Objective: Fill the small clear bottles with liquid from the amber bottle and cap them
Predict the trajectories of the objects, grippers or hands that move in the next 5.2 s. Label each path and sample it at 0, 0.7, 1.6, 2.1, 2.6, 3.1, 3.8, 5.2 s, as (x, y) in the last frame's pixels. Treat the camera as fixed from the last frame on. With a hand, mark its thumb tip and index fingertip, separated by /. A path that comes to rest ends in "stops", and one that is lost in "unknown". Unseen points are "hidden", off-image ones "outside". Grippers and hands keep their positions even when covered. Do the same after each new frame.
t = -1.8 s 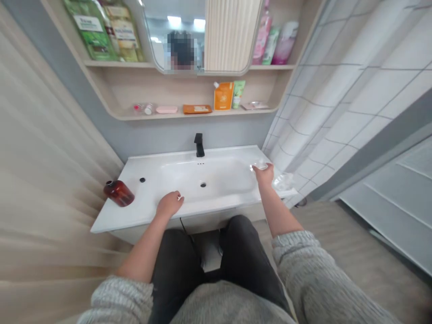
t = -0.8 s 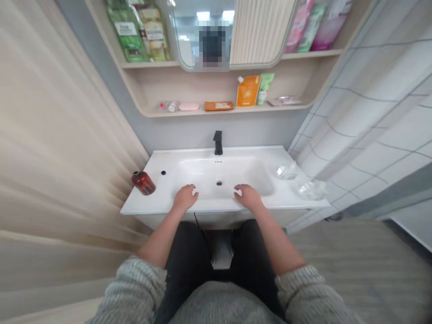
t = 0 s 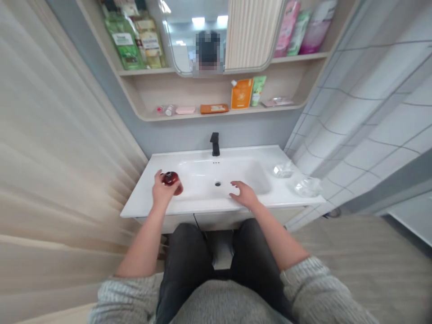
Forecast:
amber bottle: (172, 182) (232, 182) (228, 183) (222, 184) (219, 186) (220, 186) (219, 187) (217, 184)
black bottle cap: hidden hidden (174, 175) (206, 182) (209, 181) (211, 182) (211, 185) (213, 177)
left hand: (178, 182)/(161, 171) (172, 178)/(169, 174) (179, 173)/(178, 172) (210, 181)/(205, 179) (211, 181)/(208, 183) (214, 184)/(212, 183) (213, 187)/(214, 181) (220, 188)/(214, 179)
right hand: (231, 193)/(230, 183) (227, 189)/(232, 177) (226, 193)/(228, 179) (221, 194)/(222, 179) (220, 197)/(219, 182) (223, 196)/(221, 182) (223, 195)/(221, 182) (216, 196)/(217, 179)

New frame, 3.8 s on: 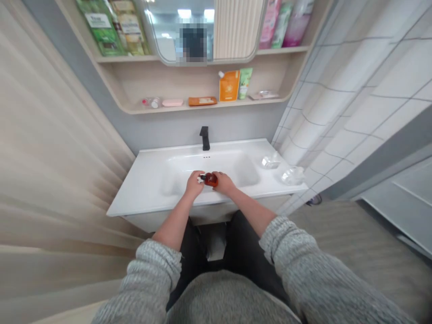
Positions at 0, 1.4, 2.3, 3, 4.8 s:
amber bottle: (211, 180) (208, 177) (130, 181) stops
small clear bottle: (292, 176) (292, 176) (292, 176) (292, 176) (214, 172)
black bottle cap: (203, 178) (204, 170) (123, 175) stops
left hand: (204, 181)/(205, 174) (211, 181)/(205, 173) (139, 179)/(120, 179) (189, 188)/(186, 194) (188, 188)/(187, 193)
right hand: (215, 188)/(212, 175) (208, 189)/(208, 172) (214, 184)/(212, 180) (215, 182)/(216, 184) (211, 179)/(216, 169)

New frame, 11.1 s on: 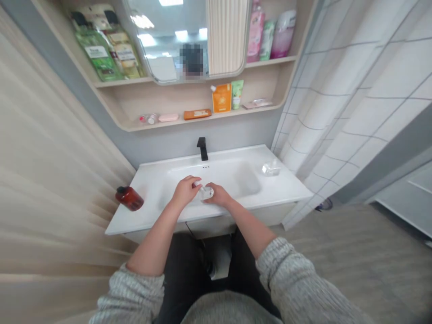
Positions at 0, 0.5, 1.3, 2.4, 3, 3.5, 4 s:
amber bottle: (130, 198) (130, 198) (130, 198) hidden (152, 193) (181, 191) (188, 191)
small clear bottle: (207, 193) (207, 193) (207, 192) (207, 192) (229, 181) (278, 183) (279, 185)
black bottle cap: (121, 191) (121, 191) (121, 191) hidden (142, 188) (176, 185) (184, 183)
white pump cap with tube: (198, 184) (195, 182) (158, 197) (142, 210) stops
left hand: (200, 185)/(202, 181) (197, 184)/(198, 180) (162, 198)/(158, 197) unknown
right hand: (204, 203)/(205, 189) (204, 203)/(205, 188) (205, 201)/(207, 188) (205, 200)/(208, 187) (224, 188)/(230, 177) (272, 185)/(282, 180) (274, 184)/(282, 176)

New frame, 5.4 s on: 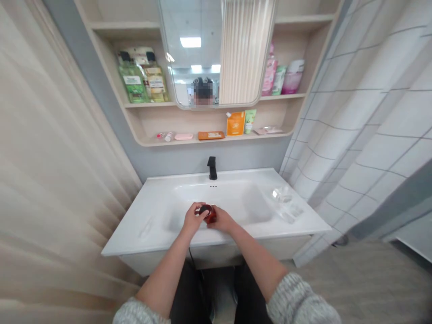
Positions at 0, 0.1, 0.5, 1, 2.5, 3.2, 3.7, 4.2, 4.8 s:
black bottle cap: (203, 210) (203, 209) (204, 209) (203, 209) (197, 212) (188, 207) (143, 210) (131, 222) (133, 223)
left hand: (207, 210)/(204, 208) (206, 210)/(204, 204) (205, 211)/(204, 205) (206, 211)/(204, 208) (203, 207)/(194, 218) (185, 205)/(188, 209) (148, 213)/(141, 210) (136, 223)/(131, 223) (148, 220)/(144, 214)

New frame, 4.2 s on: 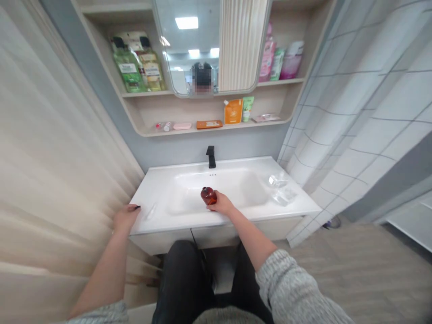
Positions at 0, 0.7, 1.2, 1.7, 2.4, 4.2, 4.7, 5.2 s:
amber bottle: (209, 196) (209, 195) (205, 196) (166, 183) (155, 184) stops
small clear bottle: (285, 196) (285, 196) (285, 196) (285, 196) (285, 196) hidden (204, 196) (191, 200)
left hand: (141, 208)/(136, 208) (152, 205)/(149, 200) (209, 203)/(204, 193) (173, 186)/(163, 184) (163, 186)/(143, 180) (194, 206)/(191, 198) (192, 208)/(191, 193) (194, 210)/(190, 196)

